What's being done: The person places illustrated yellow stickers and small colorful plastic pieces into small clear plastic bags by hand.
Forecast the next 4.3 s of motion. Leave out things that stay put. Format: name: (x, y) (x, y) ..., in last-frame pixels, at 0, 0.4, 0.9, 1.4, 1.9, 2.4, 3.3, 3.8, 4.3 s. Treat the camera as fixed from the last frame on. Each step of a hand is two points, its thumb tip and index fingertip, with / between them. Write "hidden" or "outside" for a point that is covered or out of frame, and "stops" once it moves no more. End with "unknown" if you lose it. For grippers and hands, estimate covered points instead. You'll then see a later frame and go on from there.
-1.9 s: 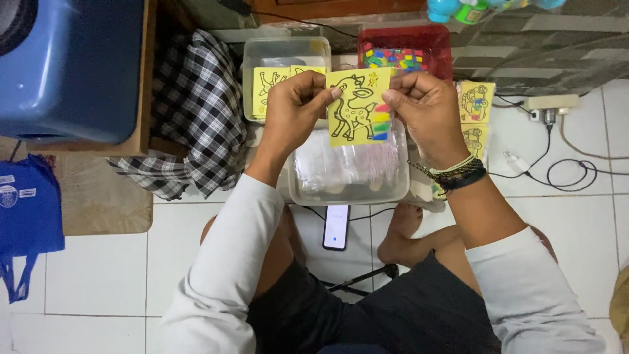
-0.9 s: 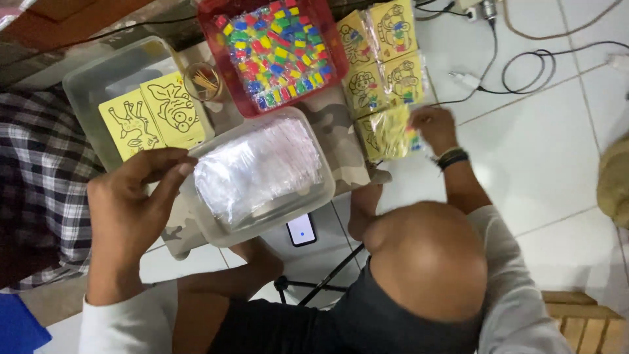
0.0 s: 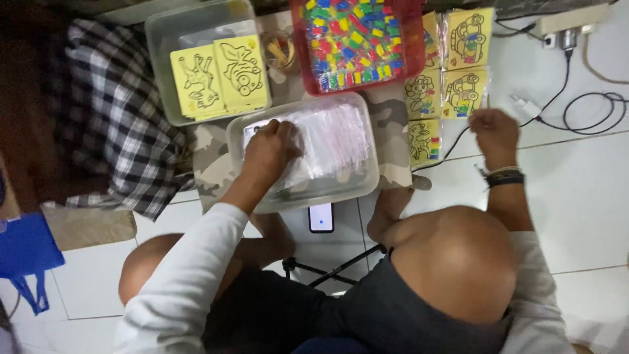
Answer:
small clear plastic bag: hidden (301, 147) (267, 151) (263, 174) (275, 150) (270, 149) (87, 86) (68, 84) (69, 85)
yellow fish sticker: (242, 73) (242, 73) (242, 73) (242, 73) (242, 73) (242, 73) (242, 73) (242, 73) (230, 92)
left hand: (295, 154)/(289, 131) (292, 143)/(294, 135) (246, 147)/(243, 132) (251, 191)/(190, 99) (279, 176)/(279, 150) (268, 158)/(263, 137) (101, 110)/(90, 102) (87, 119)/(67, 102) (91, 118)/(71, 103)
right hand: (474, 123)/(474, 117) (502, 64)/(518, 27) (272, 157)/(283, 126) (282, 160)/(277, 154) (295, 155)/(293, 142) (270, 181)/(261, 144) (234, 92)/(219, 65) (236, 92)/(204, 61) (209, 79)/(205, 52)

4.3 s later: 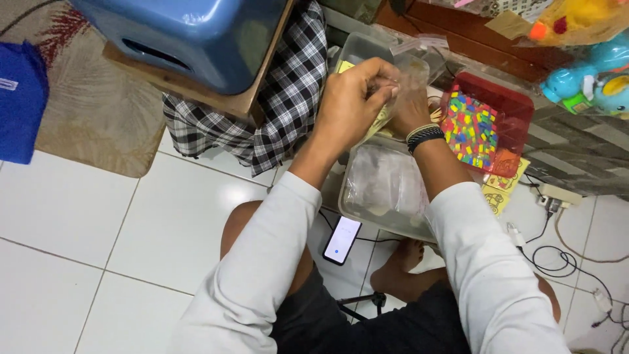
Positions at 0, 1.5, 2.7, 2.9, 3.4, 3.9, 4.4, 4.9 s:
small clear plastic bag: (413, 69) (477, 155) (474, 178) (471, 176) (461, 145) (445, 127) (452, 126) (478, 142)
yellow fish sticker: (381, 118) (481, 144) (438, 182) (437, 182) (429, 154) (415, 138) (422, 135) (443, 150)
strip of colorful plastic pieces: hidden hidden hidden hidden hidden hidden (482, 132) (571, 137)
left hand: (390, 93)/(394, 77) (452, 169)/(455, 159) (468, 171)/(478, 162) (474, 171)/(485, 158) (440, 162)/(435, 152) (418, 141)/(421, 131) (424, 140)/(424, 131) (440, 154)/(442, 148)
right hand: (377, 101)/(385, 83) (554, 155)/(548, 153) (490, 189)/(495, 177) (490, 180)/(490, 176) (506, 156)/(515, 155) (452, 142)/(462, 133) (492, 133)/(490, 128) (584, 150)/(602, 145)

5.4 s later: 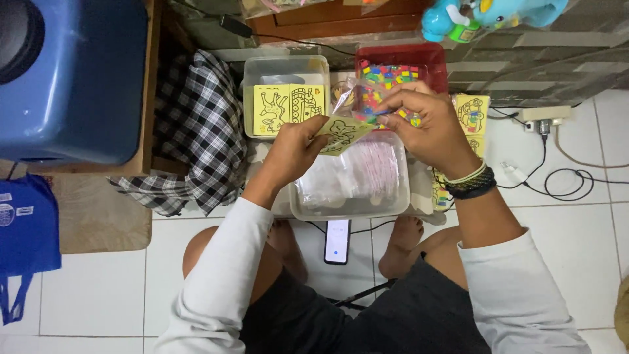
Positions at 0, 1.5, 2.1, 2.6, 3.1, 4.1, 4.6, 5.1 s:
small clear plastic bag: (350, 118) (354, 121) (354, 133) (350, 133) (348, 129) (348, 129) (347, 124) (338, 116)
strip of colorful plastic pieces: (378, 112) (380, 106) (365, 124) (366, 126) (364, 121) (356, 125) (346, 133) (327, 145)
left hand: (325, 142)/(329, 129) (324, 138)/(331, 126) (339, 151)/(344, 133) (340, 147)/(345, 129) (338, 144)/(340, 127) (335, 143)/(340, 125) (336, 141)/(340, 124) (321, 128)/(322, 122)
right hand: (384, 124)/(380, 113) (379, 103)/(384, 101) (370, 114)/(368, 109) (354, 132)/(364, 115) (362, 126)/(363, 107) (364, 126)/(363, 101) (367, 127)/(370, 98) (363, 110)/(363, 102)

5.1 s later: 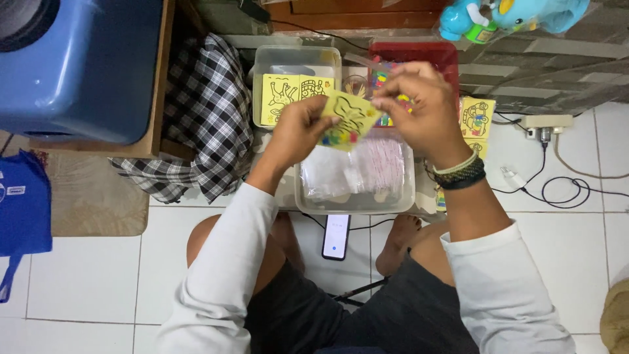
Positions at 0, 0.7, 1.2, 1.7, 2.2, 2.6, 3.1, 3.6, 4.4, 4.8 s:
small clear plastic bag: (354, 110) (289, 73) (288, 73) (346, 105) (361, 126) (362, 125) (353, 127) (361, 122) (358, 127) (351, 127)
yellow fish sticker: (348, 121) (287, 90) (286, 89) (337, 118) (354, 136) (356, 136) (353, 136) (360, 138) (357, 138) (350, 135)
strip of colorful plastic pieces: (340, 139) (284, 105) (284, 106) (328, 134) (346, 149) (351, 152) (353, 151) (362, 150) (355, 151) (351, 147)
small wooden stick: hidden hidden (354, 78) (398, 85) (372, 105) hidden hidden hidden hidden hidden
left hand: (335, 121)/(336, 115) (271, 91)/(270, 78) (272, 89)/(271, 78) (322, 122)/(324, 111) (343, 139)/(345, 126) (346, 136)/(345, 130) (357, 127)/(359, 106) (346, 113)/(348, 99) (358, 124)/(364, 109) (350, 121)/(355, 107)
right hand: (379, 105)/(380, 96) (344, 92)/(345, 89) (354, 66)/(352, 64) (414, 77)/(430, 72) (375, 111)/(376, 100) (390, 99)/(387, 83) (378, 113)/(379, 110) (379, 110)/(376, 116) (389, 101)/(381, 108) (368, 124)/(370, 103)

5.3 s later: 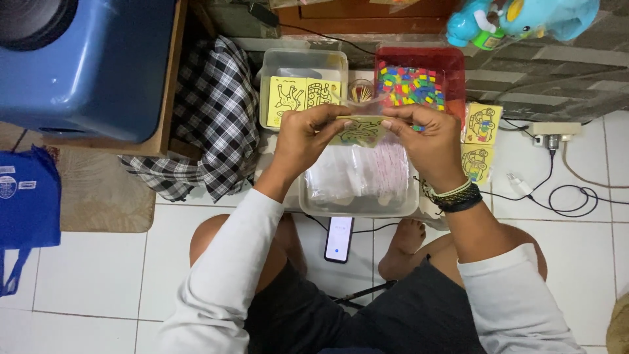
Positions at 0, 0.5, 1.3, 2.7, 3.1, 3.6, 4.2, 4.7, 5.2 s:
small clear plastic bag: (360, 124) (358, 131) (361, 130) hidden (441, 202) (429, 195) (445, 194) stops
yellow fish sticker: (359, 131) (357, 133) (361, 130) hidden (441, 202) (429, 195) (445, 194) stops
strip of colorful plastic pieces: (358, 140) (359, 142) (362, 150) hidden (434, 217) (425, 208) (451, 191) hidden hidden
small clear plastic bag: hidden hidden hidden hidden hidden hidden hidden (367, 150) (352, 132)
left hand: (348, 123)/(352, 110) (344, 117)/(344, 114) (342, 121)/(338, 112) (399, 96)/(399, 89) (343, 106)/(340, 106) (345, 131)/(345, 125) (340, 172)/(343, 155) (352, 160)/(353, 145) (337, 149)/(343, 139)

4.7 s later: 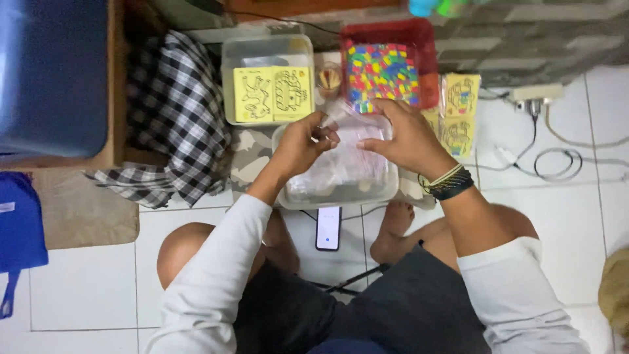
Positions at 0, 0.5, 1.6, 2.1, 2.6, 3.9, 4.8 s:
small clear plastic bag: (346, 133) (325, 115) (204, 49) (187, 52) (192, 51) (318, 108) (326, 120)
yellow tank sticker: (292, 92) (292, 92) (292, 92) (292, 92) (268, 106) (351, 81) (336, 102)
left hand: (332, 145)/(332, 129) (311, 135)/(316, 124) (210, 78)/(203, 68) (188, 81)/(178, 68) (195, 80)/(185, 66) (310, 124)/(314, 112) (318, 130)/(317, 127)
right hand: (365, 143)/(370, 105) (343, 102)/(342, 90) (294, 93)/(283, 75) (290, 116)/(270, 71) (276, 101)/(245, 71) (385, 74)/(386, 73) (368, 88)/(364, 71)

